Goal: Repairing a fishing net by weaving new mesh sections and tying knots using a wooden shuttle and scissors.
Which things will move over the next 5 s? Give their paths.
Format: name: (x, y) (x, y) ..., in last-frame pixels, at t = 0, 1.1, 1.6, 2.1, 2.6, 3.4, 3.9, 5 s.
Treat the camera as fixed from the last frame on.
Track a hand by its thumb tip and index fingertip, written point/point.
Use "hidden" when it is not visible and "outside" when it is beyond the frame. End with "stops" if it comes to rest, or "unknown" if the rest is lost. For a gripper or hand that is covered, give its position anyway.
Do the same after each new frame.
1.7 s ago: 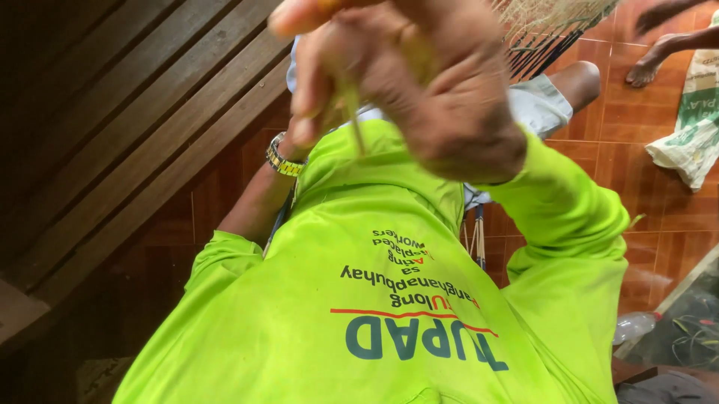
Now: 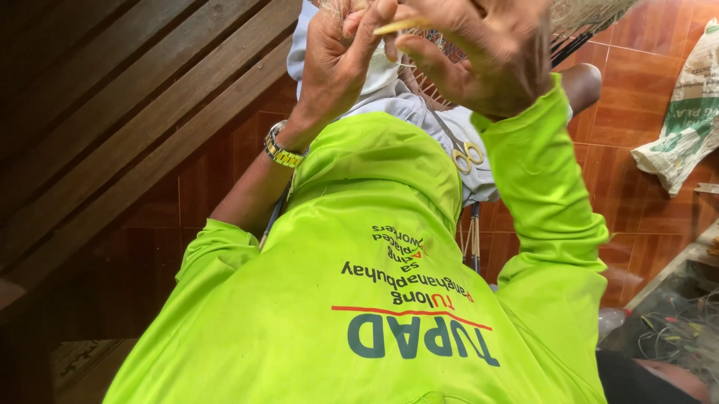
yellow wooden netting shuttle: (402, 25) (409, 147) (345, 155) (436, 110) (419, 51) (331, 207) (487, 87) (423, 41)
pale mesh fishing net: (337, 7) (338, 8) (335, 12) (327, 10) (319, 1) (332, 1) outside outside
left hand: (388, 9)/(395, 51) (374, 5)/(390, 37) (375, 10)/(340, 45) (367, 2)/(344, 51) outside/(388, 26) (392, 4)/(354, 36) outside outside/(422, 18)
right hand: (397, 41)/(403, 5) (398, 155)/(388, 153) (339, 163)/(297, 158) (465, 156)/(431, 102) (420, 59)/(417, 43) (351, 205)/(325, 206) (486, 97)/(467, 89) (431, 50)/(427, 33)

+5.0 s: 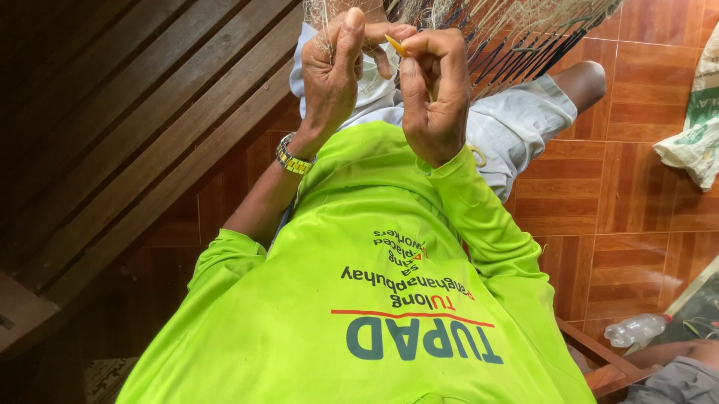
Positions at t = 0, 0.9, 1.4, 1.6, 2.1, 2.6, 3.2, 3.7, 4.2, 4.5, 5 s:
yellow wooden netting shuttle: (404, 54) (518, 25) (477, 62) (498, 39) (511, 18) hidden hidden (490, 25) (507, 64) (518, 87) (444, 23)
pale mesh fishing net: (324, 22) (318, 22) (310, 27) (312, 26) (315, 27) (316, 32) (313, 31) (319, 31) (307, 27) stops
left hand: (356, 14)/(405, 33) (369, 37)/(332, 64) (364, 27)/(341, 64) (365, 30)/(358, 63) (370, 30)/(353, 67) (366, 33)/(340, 69) (354, 28)/(356, 63) (363, 31)/(395, 31) (347, 23)/(381, 40) (356, 23)/(344, 54) (360, 19)/(363, 67)
right hand: (412, 61)/(408, 46) (646, 27)/(705, 5) (447, 62)/(438, 83) (443, 52)/(440, 61) (452, 0)/(449, 14) (453, 6)/(445, 26) (448, 4)/(495, 52) (433, 10)/(488, 54) unknown

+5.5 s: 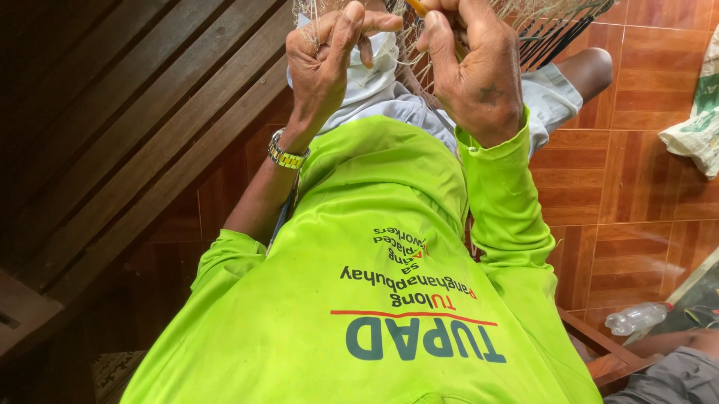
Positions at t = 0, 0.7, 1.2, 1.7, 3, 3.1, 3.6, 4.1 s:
yellow wooden netting shuttle: (433, 20) (416, 16) (370, 48) (358, 149) (369, 105) (393, 79) (431, 50) (422, 51)
pale mesh fishing net: (312, 16) (317, 11) (322, 5) (322, 3) outside stops
left hand: (357, 10)/(391, 26) (360, 16)/(385, 40) (362, 22)/(380, 46) (366, 16)/(396, 32) (394, 21)/(358, 64) (391, 20)/(355, 60) (390, 16)/(357, 69) (394, 21)/(399, 70)
right hand: (435, 16)/(423, 11) (413, 13)/(424, 3) (337, 57)/(362, 57) (361, 159)/(351, 161) (372, 119)/(364, 100) (405, 99)/(391, 74) (433, 63)/(432, 45) (425, 63)/(423, 51)

